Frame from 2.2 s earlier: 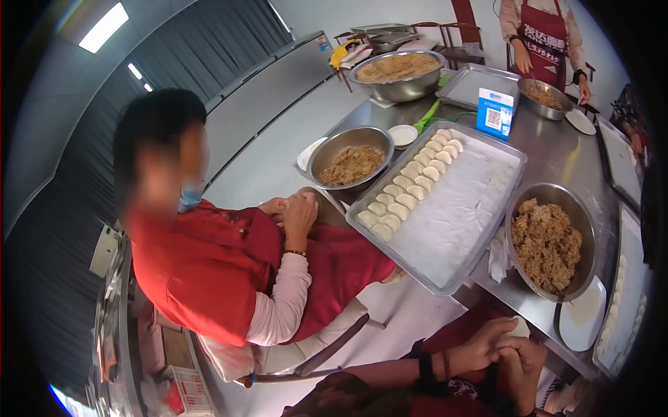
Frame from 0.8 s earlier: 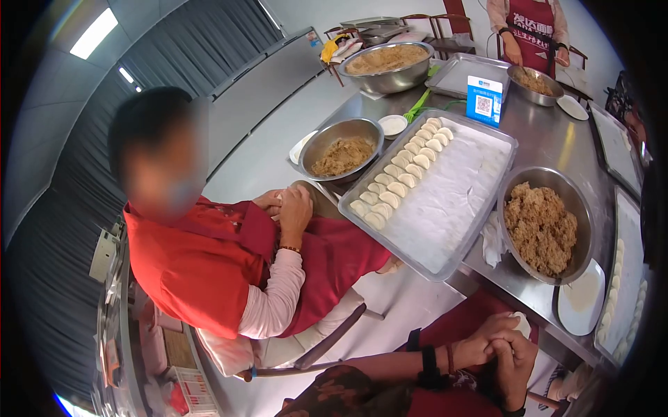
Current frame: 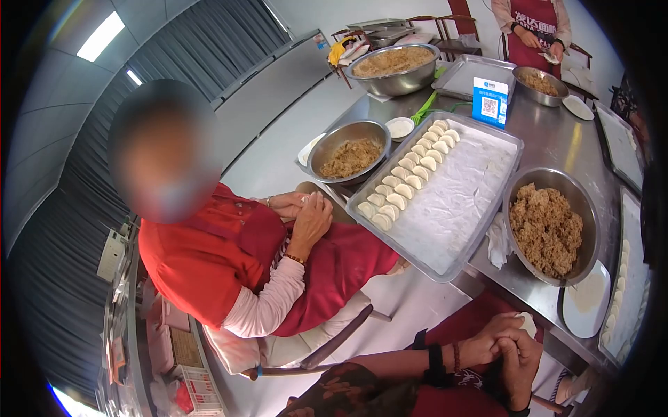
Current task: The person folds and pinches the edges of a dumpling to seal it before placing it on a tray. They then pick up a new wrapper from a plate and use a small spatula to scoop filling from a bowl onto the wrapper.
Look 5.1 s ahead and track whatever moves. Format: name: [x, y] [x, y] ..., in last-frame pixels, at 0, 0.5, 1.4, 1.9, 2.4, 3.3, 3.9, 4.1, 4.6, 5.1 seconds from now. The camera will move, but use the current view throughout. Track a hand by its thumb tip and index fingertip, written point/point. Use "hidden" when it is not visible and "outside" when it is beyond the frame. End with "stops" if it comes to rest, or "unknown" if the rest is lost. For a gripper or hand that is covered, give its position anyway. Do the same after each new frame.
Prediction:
round white dumpling wrapper: [527, 324] [528, 325] [527, 327] [527, 325] [524, 324] [520, 322] [516, 318] [514, 334] [520, 331] [526, 331]
left hand: [509, 345]/[522, 323] [512, 345]/[522, 325] [515, 344]/[514, 336] [512, 343]/[521, 329] [509, 346]/[518, 333] [509, 341]/[505, 337] [516, 325]/[520, 327] [517, 318]/[523, 322] [524, 322]/[527, 331] [530, 315]/[538, 322]
right hand: [501, 338]/[500, 339] [504, 338]/[499, 340] [505, 340]/[501, 342] [503, 340]/[500, 340] [503, 339]/[499, 339] [497, 336]/[492, 338] [510, 324]/[505, 328] [600, 300]/[591, 295] [510, 353]/[502, 352] [541, 347]/[532, 350]

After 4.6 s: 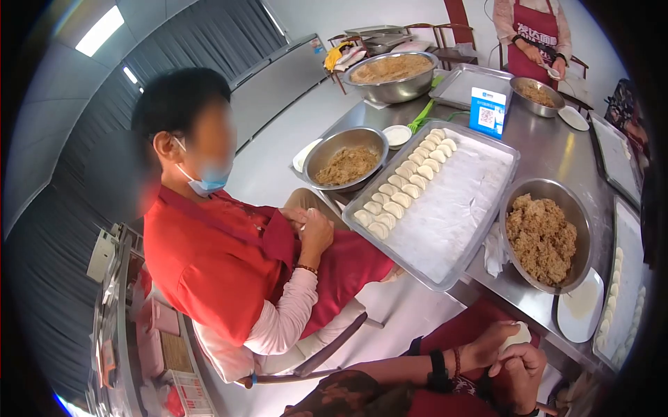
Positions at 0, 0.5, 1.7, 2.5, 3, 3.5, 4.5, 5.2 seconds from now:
round white dumpling wrapper: [517, 337] [522, 337] [520, 318] [512, 311] [508, 309] [506, 311] [509, 296] [508, 284]
small flat metal spatula: hidden hidden hidden [576, 233] [555, 253] [552, 262] [544, 279] [542, 274]
left hand: [520, 329]/[523, 337] [526, 321]/[534, 328] [519, 300]/[530, 306] [511, 297]/[522, 299] [507, 294]/[518, 297] [504, 292]/[516, 295] [502, 276]/[519, 283] [504, 264]/[521, 266]
right hand: [509, 358]/[501, 358] [539, 351]/[530, 355] [565, 280]/[568, 276] [584, 246]/[585, 241] [560, 269]/[562, 261] [547, 285]/[549, 280] [559, 281]/[552, 277] [559, 281]/[554, 277]

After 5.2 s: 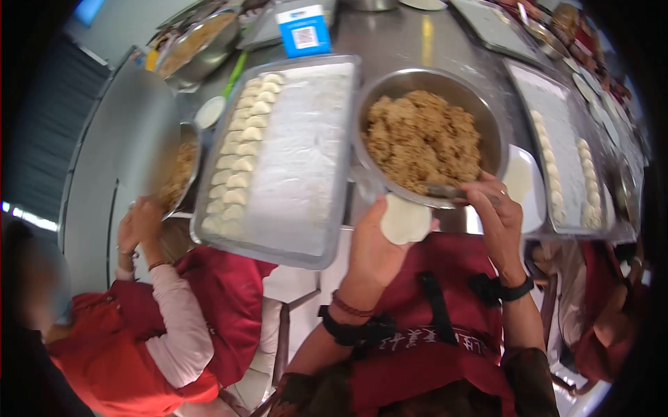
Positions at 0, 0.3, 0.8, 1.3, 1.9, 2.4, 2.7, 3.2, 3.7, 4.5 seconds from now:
round white dumpling wrapper: [405, 220] [408, 215] [409, 217] [414, 216] [416, 217] [417, 224] [415, 223] [411, 219] [422, 225] [417, 227]
small flat metal spatula: [447, 192] [455, 189] [451, 187] [459, 187] [466, 181] [471, 176] [468, 177] [481, 174] [481, 181] [480, 193]
left hand: [386, 200]/[412, 190] [379, 191]/[402, 181] [383, 192]/[407, 182] [387, 190]/[412, 182] [390, 192]/[413, 182] [391, 196]/[419, 187] [390, 195]/[415, 185] [388, 193]/[415, 184] [422, 215]/[423, 199] [408, 214]/[415, 196]
right hand: [477, 193]/[466, 188] [481, 191]/[471, 187] [479, 188]/[469, 184] [486, 185]/[475, 182] [493, 186]/[484, 178] [503, 185]/[495, 179] [495, 184]/[488, 180] [492, 188]/[486, 180] [481, 185]/[476, 181] [494, 189]/[489, 186]

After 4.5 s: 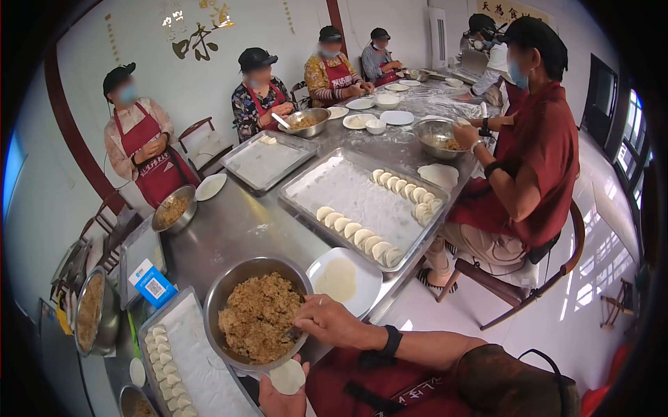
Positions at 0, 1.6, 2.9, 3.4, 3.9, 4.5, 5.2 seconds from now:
round white dumpling wrapper: [287, 376] [281, 379] [277, 377] [273, 379] [280, 380] [273, 380] [266, 379]
small flat metal spatula: [293, 334] [282, 332] [280, 346] [278, 375] [286, 379] [280, 352] [266, 350]
left hand: [271, 376]/[271, 361] [263, 377]/[271, 361] [249, 376]/[258, 357] [242, 375]/[255, 357] [247, 379]/[269, 363] [244, 382]/[260, 365] [236, 380]/[251, 362]
right hand: [298, 323]/[298, 322] [296, 325]/[290, 322] [292, 336]/[288, 336] [314, 381]/[304, 379] [323, 385]/[313, 382] [303, 353]/[291, 346] [278, 345]/[274, 343]

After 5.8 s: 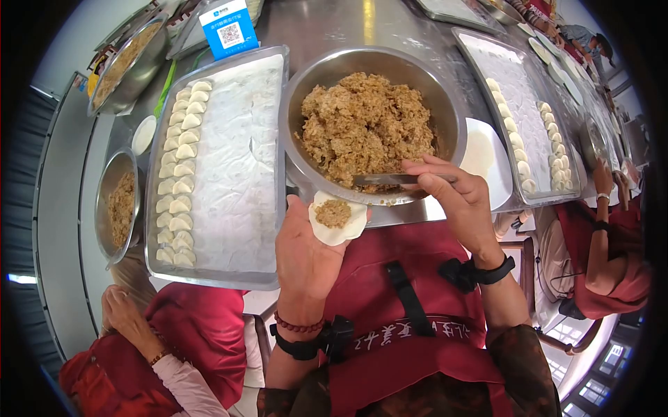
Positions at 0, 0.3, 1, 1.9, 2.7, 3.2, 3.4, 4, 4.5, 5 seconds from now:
round white dumpling wrapper: [337, 218] [337, 221] [341, 233] [388, 242] [443, 256] [455, 271] [462, 272] [469, 283] [465, 286] [466, 278]
small flat metal spatula: [391, 179] [388, 198] [367, 246] hidden [443, 192] hidden hidden hidden hidden hidden
left hand: [292, 197]/[331, 181] [287, 204]/[330, 188] [300, 214]/[340, 205] [343, 217]/[383, 212] [404, 222]/[449, 225] [441, 250]/[455, 239] [463, 277]/[461, 250] [479, 303]/[477, 274] [478, 298]/[480, 275] [466, 293]/[468, 270]
right hand: [423, 181]/[412, 173] [434, 206]/[424, 193] [408, 278]/[406, 275] [442, 197]/[447, 187] [457, 281]/[462, 262] [470, 286]/[469, 279] [474, 285]/[470, 279] [480, 281]/[473, 275] [481, 280]/[473, 269] [483, 274]/[477, 250]

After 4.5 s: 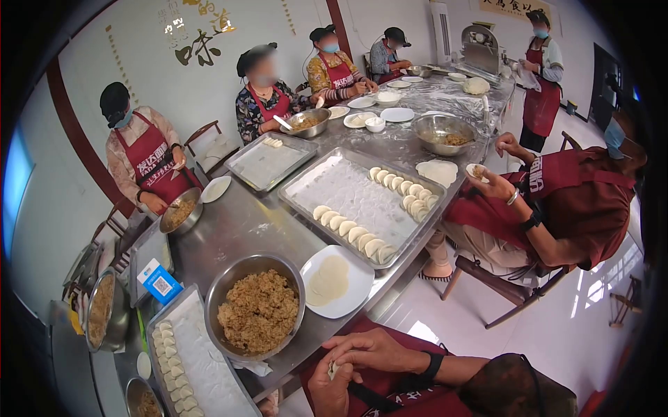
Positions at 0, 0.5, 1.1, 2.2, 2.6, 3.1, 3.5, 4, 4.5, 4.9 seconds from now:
round white dumpling wrapper: [333, 368] [335, 363] [324, 364] [322, 364] [323, 364] [325, 367] [327, 365] [335, 372] [332, 382] [328, 380]
left hand: [348, 369]/[348, 354] [339, 371]/[338, 357] [325, 374]/[322, 357] [323, 369]/[313, 348] [326, 366]/[316, 349] [332, 369]/[320, 349] [333, 369]/[323, 347] [331, 371]/[333, 352] [300, 370]/[335, 355] [294, 370]/[334, 360]
right hand: [343, 358]/[333, 356] [344, 353]/[331, 343] [343, 353]/[330, 343] [334, 358]/[322, 353] [331, 352]/[325, 350] [334, 359]/[326, 354] [336, 359]/[327, 356] [341, 369]/[334, 365] [340, 373]/[335, 371] [340, 375]/[334, 370]

